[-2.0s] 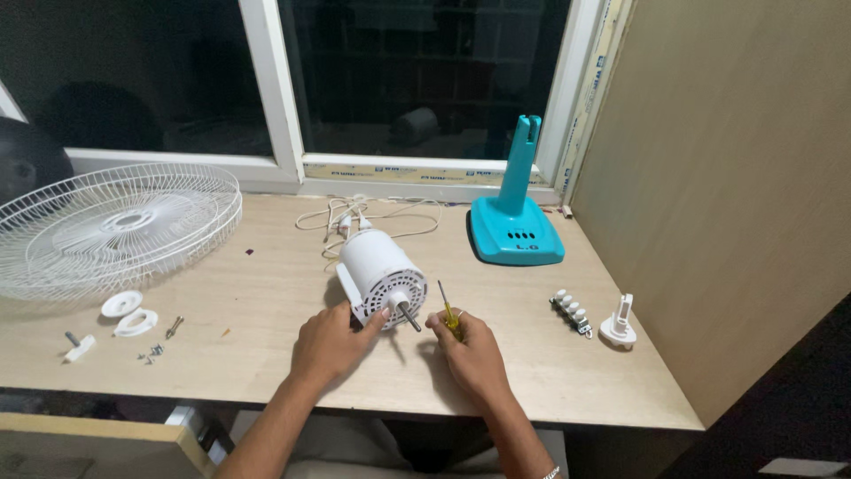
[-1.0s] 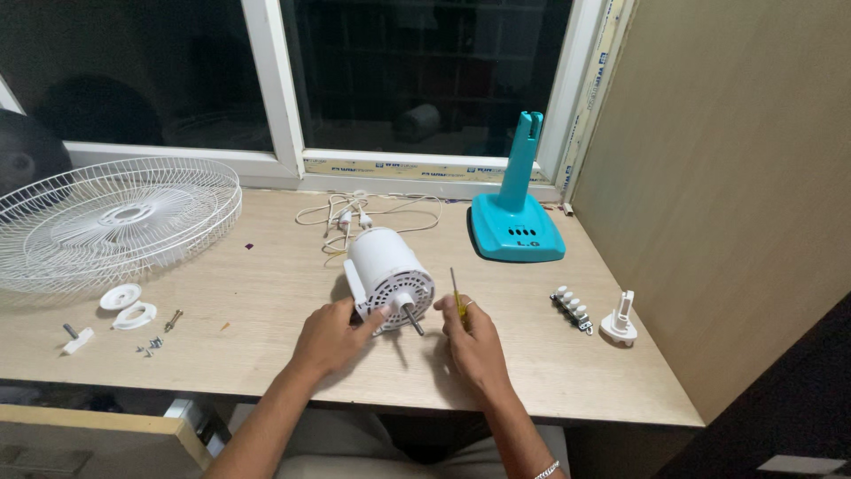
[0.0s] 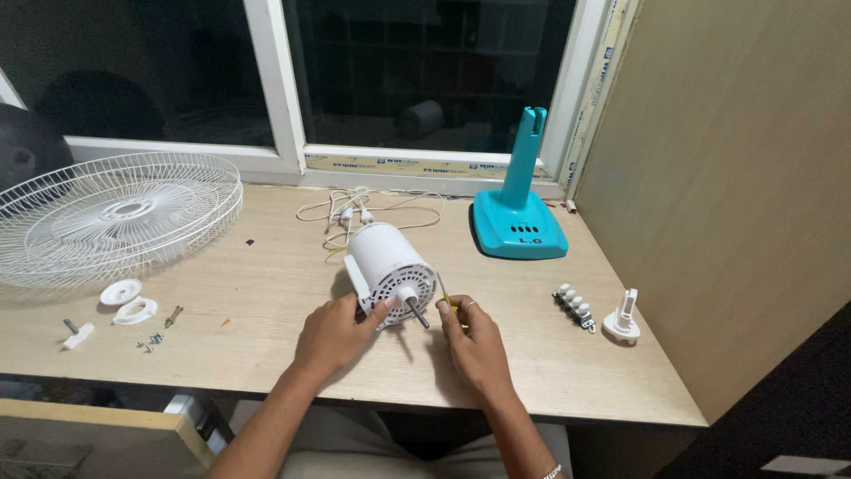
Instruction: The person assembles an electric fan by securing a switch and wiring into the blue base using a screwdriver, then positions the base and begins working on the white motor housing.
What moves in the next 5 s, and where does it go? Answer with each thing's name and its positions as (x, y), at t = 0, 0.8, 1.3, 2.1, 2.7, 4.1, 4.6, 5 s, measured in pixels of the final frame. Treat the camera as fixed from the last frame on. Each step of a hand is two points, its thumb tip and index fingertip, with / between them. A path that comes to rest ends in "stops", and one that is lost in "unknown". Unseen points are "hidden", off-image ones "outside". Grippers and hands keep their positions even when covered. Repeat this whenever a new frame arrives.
yellow-handled screwdriver: (449, 305) (446, 310) (444, 309) (444, 309) (439, 302) (440, 322) (448, 322) (489, 296)
left hand: (393, 303)/(373, 320) (391, 304)/(373, 321) (392, 305)/(373, 326) (391, 305)/(372, 329) (392, 304)/(371, 327) (390, 304)/(373, 327) (391, 304)/(370, 326) (407, 293)/(396, 313)
right hand: (440, 304)/(439, 308) (436, 308)/(438, 309) (435, 310)/(437, 311) (434, 308)/(434, 309) (444, 309)/(433, 301) (423, 318)/(424, 312) (427, 315)/(430, 309) (479, 294)/(483, 282)

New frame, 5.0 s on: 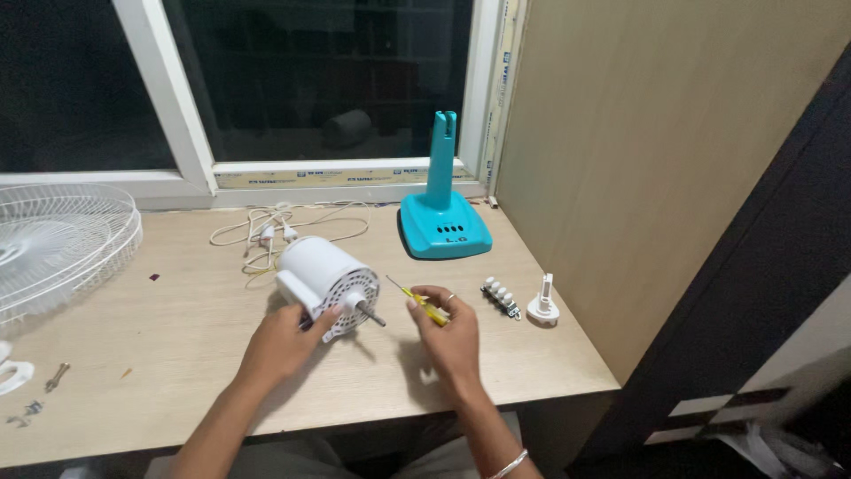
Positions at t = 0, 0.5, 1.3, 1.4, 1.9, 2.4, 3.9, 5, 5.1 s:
white fan motor housing: (327, 279) (403, 261) (413, 258) (413, 258) (415, 259) (403, 258) (370, 279) (362, 278) (361, 278)
yellow-handled screwdriver: (420, 302) (459, 298) (458, 305) (456, 304) (456, 306) (450, 307) (431, 310) (413, 329) (412, 330)
left hand: (338, 310)/(331, 332) (415, 285)/(399, 296) (423, 286)/(404, 302) (424, 286)/(402, 303) (423, 286)/(402, 304) (412, 287)/(393, 307) (366, 327)/(359, 332) (370, 324)/(350, 336) (370, 325)/(348, 335)
right hand: (410, 301)/(413, 289) (444, 287)/(444, 290) (443, 293)/(445, 291) (443, 293)/(443, 291) (441, 297)/(443, 293) (435, 300)/(435, 295) (423, 313)/(424, 303) (401, 329)/(405, 318) (398, 330)/(402, 322)

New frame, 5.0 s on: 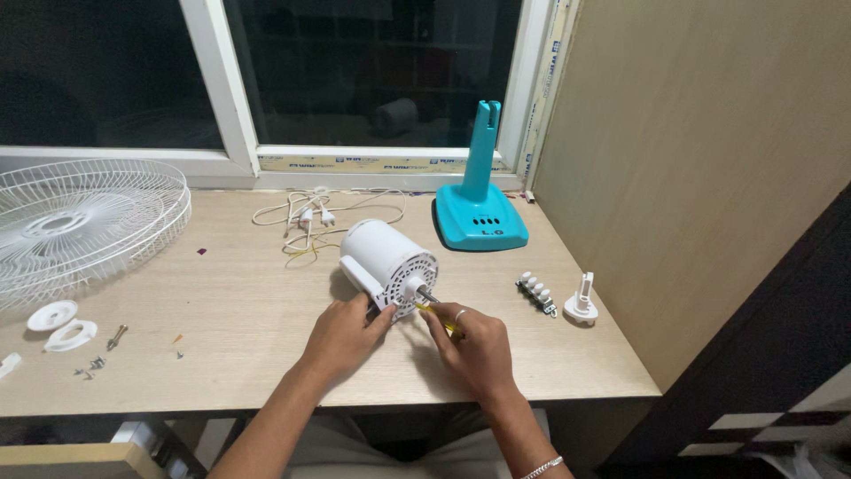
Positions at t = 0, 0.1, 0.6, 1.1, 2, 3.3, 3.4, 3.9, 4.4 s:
white fan motor housing: (388, 263) (387, 263) (397, 261) (415, 252) (416, 249) (412, 250) (414, 252) (389, 265) (371, 281)
yellow-handled screwdriver: (437, 317) (437, 318) (447, 313) (473, 303) (467, 302) (450, 302) (450, 302) (426, 320) (410, 343)
left hand: (394, 309)/(374, 320) (395, 310)/(372, 319) (401, 307)/(378, 316) (417, 295)/(400, 299) (418, 293)/(399, 297) (415, 294)/(407, 299) (414, 294)/(404, 300) (390, 309)/(376, 314) (374, 332)/(360, 335)
right hand: (426, 316)/(430, 306) (423, 317)/(427, 309) (432, 309)/(435, 304) (463, 299)/(468, 301) (451, 301)/(457, 290) (453, 311)/(442, 298) (453, 314)/(443, 300) (426, 327)/(431, 318) (411, 359)/(418, 339)

